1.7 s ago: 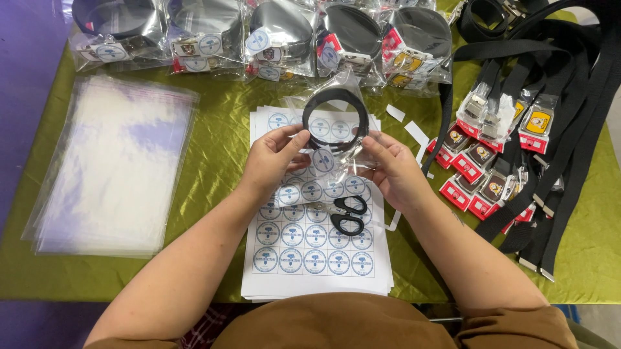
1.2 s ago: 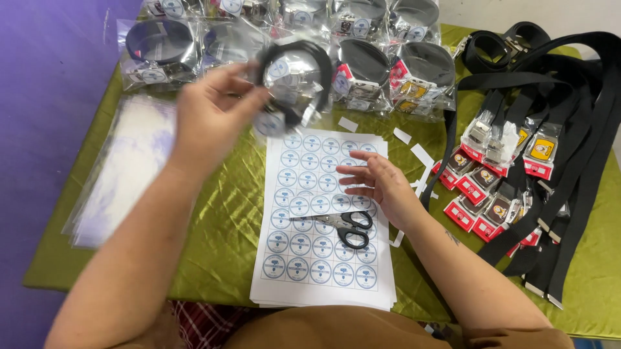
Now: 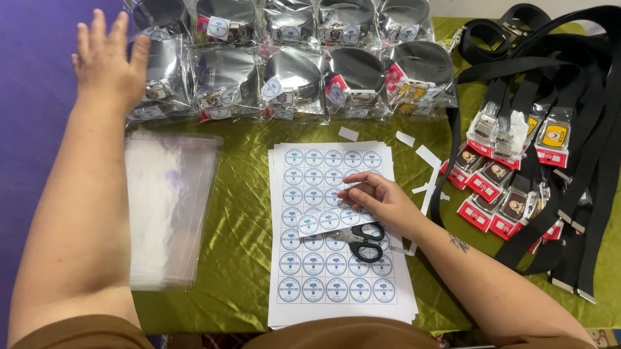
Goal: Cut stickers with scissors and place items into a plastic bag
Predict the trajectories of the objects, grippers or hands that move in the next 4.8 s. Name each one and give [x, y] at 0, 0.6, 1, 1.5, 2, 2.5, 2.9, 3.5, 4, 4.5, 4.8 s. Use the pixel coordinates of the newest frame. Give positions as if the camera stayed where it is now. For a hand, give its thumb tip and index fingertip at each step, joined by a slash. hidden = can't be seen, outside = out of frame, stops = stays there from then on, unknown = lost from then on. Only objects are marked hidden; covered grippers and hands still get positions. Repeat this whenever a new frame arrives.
black belt with yellow buckle: [454, 126] [454, 126] [454, 126] [500, 106] [544, 140] [352, 213] [303, 100] [370, 166] [368, 159] [271, 166] [249, 159]
long white paper strip: [429, 192] [429, 192] [429, 192] [429, 192] [429, 192] [429, 192] [429, 192] [429, 192] [429, 192] [330, 191] [370, 198]
left hand: [142, 37]/[120, 16] [390, 253]/[393, 226] [329, 186]/[332, 173] [328, 183]/[332, 173] [399, 228]/[404, 155] [348, 252]/[329, 241] [52, 163]/[104, 148] [197, 137]/[236, 118] [345, 184]/[329, 200] [279, 167]/[297, 169] [258, 164]/[273, 158]
right hand: [353, 192]/[343, 183] [323, 227]/[317, 215] [342, 201]/[341, 186] [518, 116]/[521, 102] [559, 137]/[603, 96] [367, 196]/[354, 180] [499, 110]/[485, 109] [391, 136]/[378, 128] [381, 157]/[377, 140] [357, 174]/[353, 175] [441, 137]/[444, 122]

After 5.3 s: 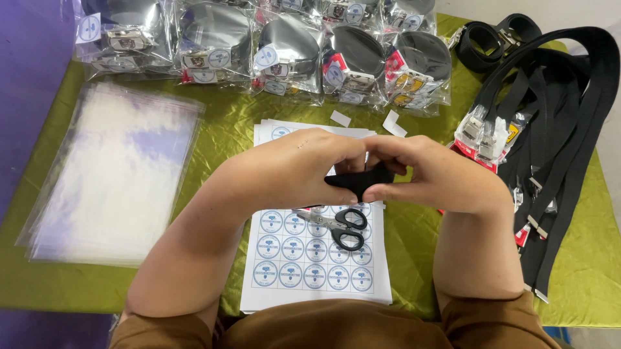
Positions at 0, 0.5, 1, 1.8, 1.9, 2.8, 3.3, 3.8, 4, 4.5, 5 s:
black belt with yellow buckle: [359, 179] [374, 152] [359, 172] [335, 188] [336, 188] [359, 191] [366, 186] [371, 192] [375, 193] [360, 183] [363, 175]
left hand: [355, 200]/[342, 180] [322, 183]/[320, 169] [304, 197]/[306, 151] [289, 165]/[293, 169] [289, 165]/[291, 167] [269, 143]/[266, 136] [266, 135]/[261, 131] [264, 134]/[257, 131] [266, 139]/[259, 135] [271, 142]/[261, 138] [266, 147]/[279, 134]
right hand: [366, 196]/[345, 157] [414, 153]/[416, 144] [390, 178]/[387, 166] [340, 197]/[343, 184] [340, 194]/[342, 184] [370, 238]/[349, 242] [345, 284]/[342, 280] [329, 278]/[313, 267] [345, 246]/[326, 224] [374, 174]/[375, 167] [410, 181]/[382, 161]

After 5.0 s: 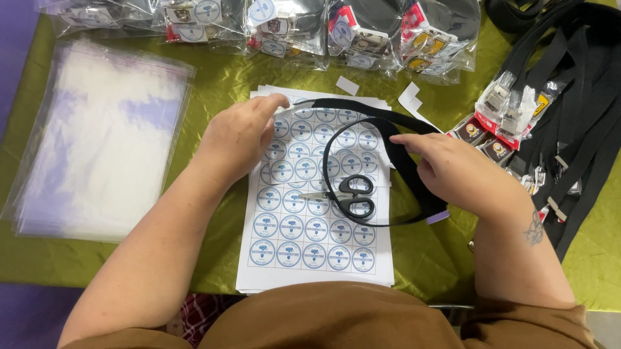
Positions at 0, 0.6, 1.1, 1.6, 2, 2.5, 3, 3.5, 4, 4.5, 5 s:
black belt with yellow buckle: [374, 155] [381, 149] [370, 147] [379, 149] [366, 151] [361, 130] [328, 126] [316, 108] [309, 107] [311, 106] [318, 111]
black-handled scissors: [344, 197] [344, 197] [333, 215] [323, 223] stops
long white paper strip: [419, 112] [419, 112] [419, 112] [419, 112] [419, 112] [419, 112] [419, 112] [419, 112] [419, 112] [419, 193] [422, 198]
small white paper scrap: [346, 85] [346, 85] [346, 85] [346, 85] [346, 85] [346, 85] [346, 85] [346, 85] [345, 81] [428, 144] [411, 123]
left hand: [267, 121]/[281, 107] [337, 203]/[333, 157] [315, 213]/[319, 204] [279, 131]/[284, 94] [282, 125]/[282, 110] [277, 123]/[278, 112] [304, 147]/[308, 112] [295, 141]/[294, 138] [298, 140]/[288, 137] [299, 139]/[291, 136] [309, 145]/[305, 139]
right hand: [426, 162]/[396, 139] [402, 159]/[414, 165] [386, 157]/[398, 163] [362, 154]/[337, 140] [360, 141]/[368, 139] [407, 136]/[390, 118] [355, 151]/[350, 142] [392, 172]/[382, 156] [348, 123]/[345, 91] [416, 180]/[415, 152] [404, 144]/[411, 126]

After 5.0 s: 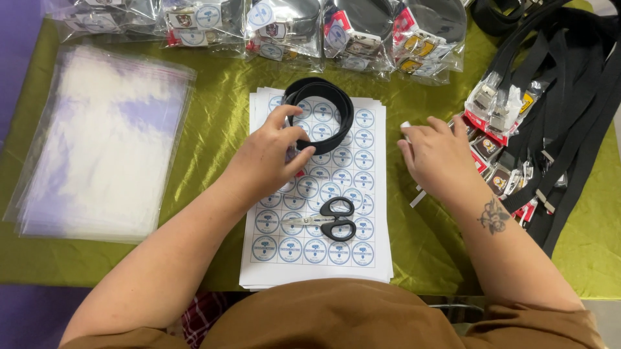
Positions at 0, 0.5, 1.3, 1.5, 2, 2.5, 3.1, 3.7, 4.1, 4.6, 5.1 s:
black belt with yellow buckle: [317, 116] [326, 121] [339, 118] [332, 128] [331, 128] [338, 135] [329, 131] [333, 135] [334, 135] [340, 128] [340, 128]
clear plastic bag: hidden hidden hidden hidden hidden hidden [104, 149] [237, 109] [243, 133] [249, 131] [272, 127]
long white paper strip: [419, 198] [467, 203] stops
small white paper scrap: [406, 127] [391, 145] stops
left hand: [310, 150]/[305, 144] [297, 145]/[299, 96] [297, 160]/[318, 149] [295, 163]/[315, 146] [289, 154]/[293, 146] [262, 137]/[266, 106] [161, 116]/[139, 109] [255, 142]/[264, 136] [317, 173]/[313, 138] [296, 161]/[305, 136] [309, 169]/[328, 164]
right hand: [400, 147]/[405, 130] [325, 161]/[325, 147] [354, 154]/[387, 117] [347, 163]/[363, 122] [334, 169]/[327, 152] [354, 169]/[350, 149] [345, 156]/[343, 132] [351, 153]/[348, 144] [347, 157]/[347, 147] [325, 182]/[316, 158] [326, 189]/[321, 175]

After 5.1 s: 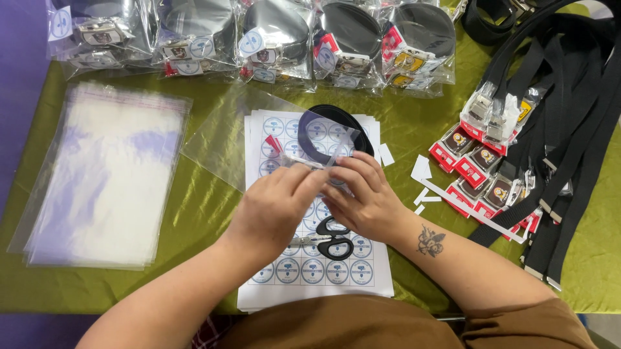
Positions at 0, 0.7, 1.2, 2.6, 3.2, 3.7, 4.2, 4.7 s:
black belt with yellow buckle: [332, 138] [332, 138] [332, 138] [316, 140] [325, 144] [325, 147] [314, 150] [316, 145]
clear plastic bag: [267, 141] [284, 160] [323, 133] [208, 93] [188, 86] [223, 95] [258, 124] [320, 153]
left hand: [304, 180]/[322, 175] [343, 226]/[354, 221] [334, 240]/[311, 184] [215, 112]/[211, 87] [188, 106]/[191, 77] [236, 121]/[231, 91] [293, 158]/[295, 128] [332, 183]/[334, 177]
right hand: [323, 199]/[317, 185] [314, 221]/[302, 191] [318, 208]/[335, 151] [313, 168]/[331, 154] [341, 162]/[343, 152] [351, 167]/[353, 157] [331, 175]/[336, 161] [337, 169]/[335, 156]

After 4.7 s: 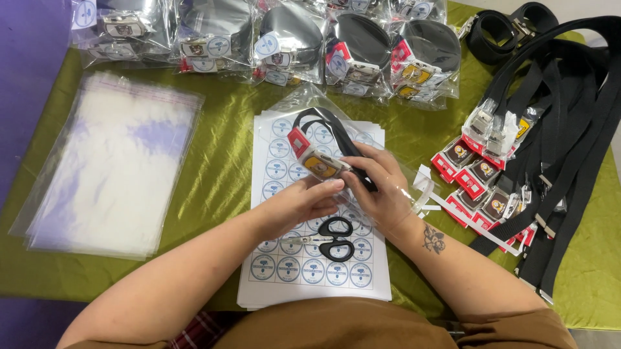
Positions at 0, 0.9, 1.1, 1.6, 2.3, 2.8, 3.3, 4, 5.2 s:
black belt with yellow buckle: [327, 147] [315, 147] [311, 144] [316, 146] [310, 152] [306, 143] [307, 141] [303, 149] [302, 161]
clear plastic bag: [330, 155] [329, 148] [326, 149] [329, 153] [324, 153] [327, 145] [331, 153] [331, 161] [328, 168]
left hand: [342, 185]/[341, 180] [305, 185]/[292, 112] [306, 184]/[293, 112] [316, 198]/[318, 132] [296, 190]/[282, 106] [300, 187]/[283, 104] [301, 178]/[288, 115] [282, 135]/[286, 112] [262, 123]/[260, 121]
right hand: [345, 172]/[344, 160] [350, 177]/[362, 153] [341, 175]/[343, 150] [332, 187]/[324, 166] [325, 186]/[329, 180] [335, 175]/[348, 144] [334, 162]/[342, 135] [329, 169]/[341, 152] [327, 190]/[342, 148]

